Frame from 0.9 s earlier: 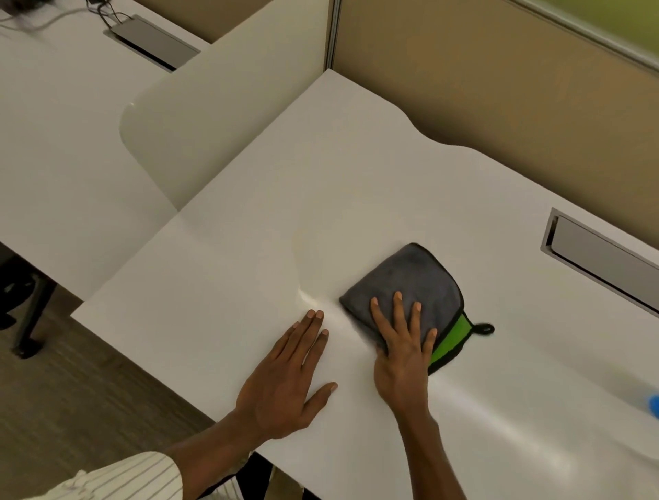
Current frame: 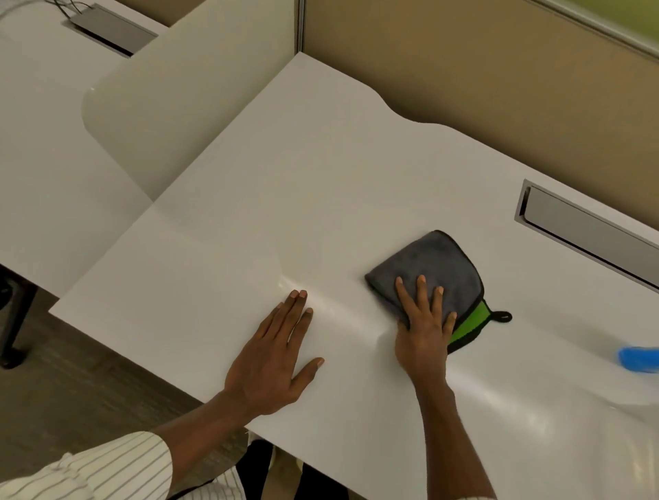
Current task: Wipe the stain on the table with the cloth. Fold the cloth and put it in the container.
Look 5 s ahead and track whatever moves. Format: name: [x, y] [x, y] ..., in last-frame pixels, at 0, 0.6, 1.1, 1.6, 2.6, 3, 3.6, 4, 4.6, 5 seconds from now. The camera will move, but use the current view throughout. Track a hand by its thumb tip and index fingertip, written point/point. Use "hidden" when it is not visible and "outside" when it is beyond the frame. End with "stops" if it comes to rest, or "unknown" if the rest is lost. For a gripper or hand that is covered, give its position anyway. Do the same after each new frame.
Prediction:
gray and green cloth: [433, 287] [439, 317] [443, 332] [485, 291] [446, 343] [448, 416] [559, 441] outside outside outside
left hand: [318, 354]/[304, 306] [318, 353]/[303, 305] [320, 355]/[305, 306] [374, 384]/[362, 336] [373, 382]/[371, 332] [396, 350]/[375, 339] [491, 416]/[504, 364] [557, 419]/[588, 424] outside outside
right hand: [409, 324]/[405, 280] [417, 361]/[413, 312] [418, 377]/[415, 327] [453, 319]/[454, 282] [421, 385]/[413, 338] [509, 416]/[496, 386] [641, 489]/[641, 438] outside outside outside

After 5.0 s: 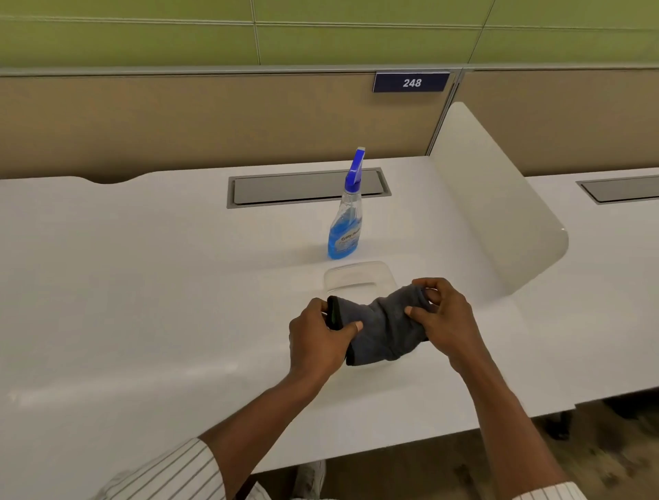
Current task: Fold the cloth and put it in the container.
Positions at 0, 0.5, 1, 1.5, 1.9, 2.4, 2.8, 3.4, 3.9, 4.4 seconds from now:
gray and green cloth: [379, 327] [370, 330] [370, 339] stops
blue spray bottle: [349, 210] [349, 210] [349, 210] [349, 210] [349, 210] [348, 211] [364, 175] [373, 250] [374, 269] [373, 268]
left hand: [357, 318]/[331, 308] [355, 324]/[326, 306] [358, 325]/[340, 307] [350, 320]/[323, 307] [345, 324]/[330, 334] [344, 326]/[328, 339] [345, 327]/[328, 338] [347, 328]/[328, 335] stops
right hand: [408, 308]/[417, 284] [394, 311]/[403, 293] [409, 331]/[403, 323] [403, 325]/[400, 320] [362, 230]/[381, 216] [336, 206]/[353, 192] [349, 171]/[374, 151] [358, 243]/[385, 231] [360, 263]/[385, 253] [357, 263]/[386, 254]

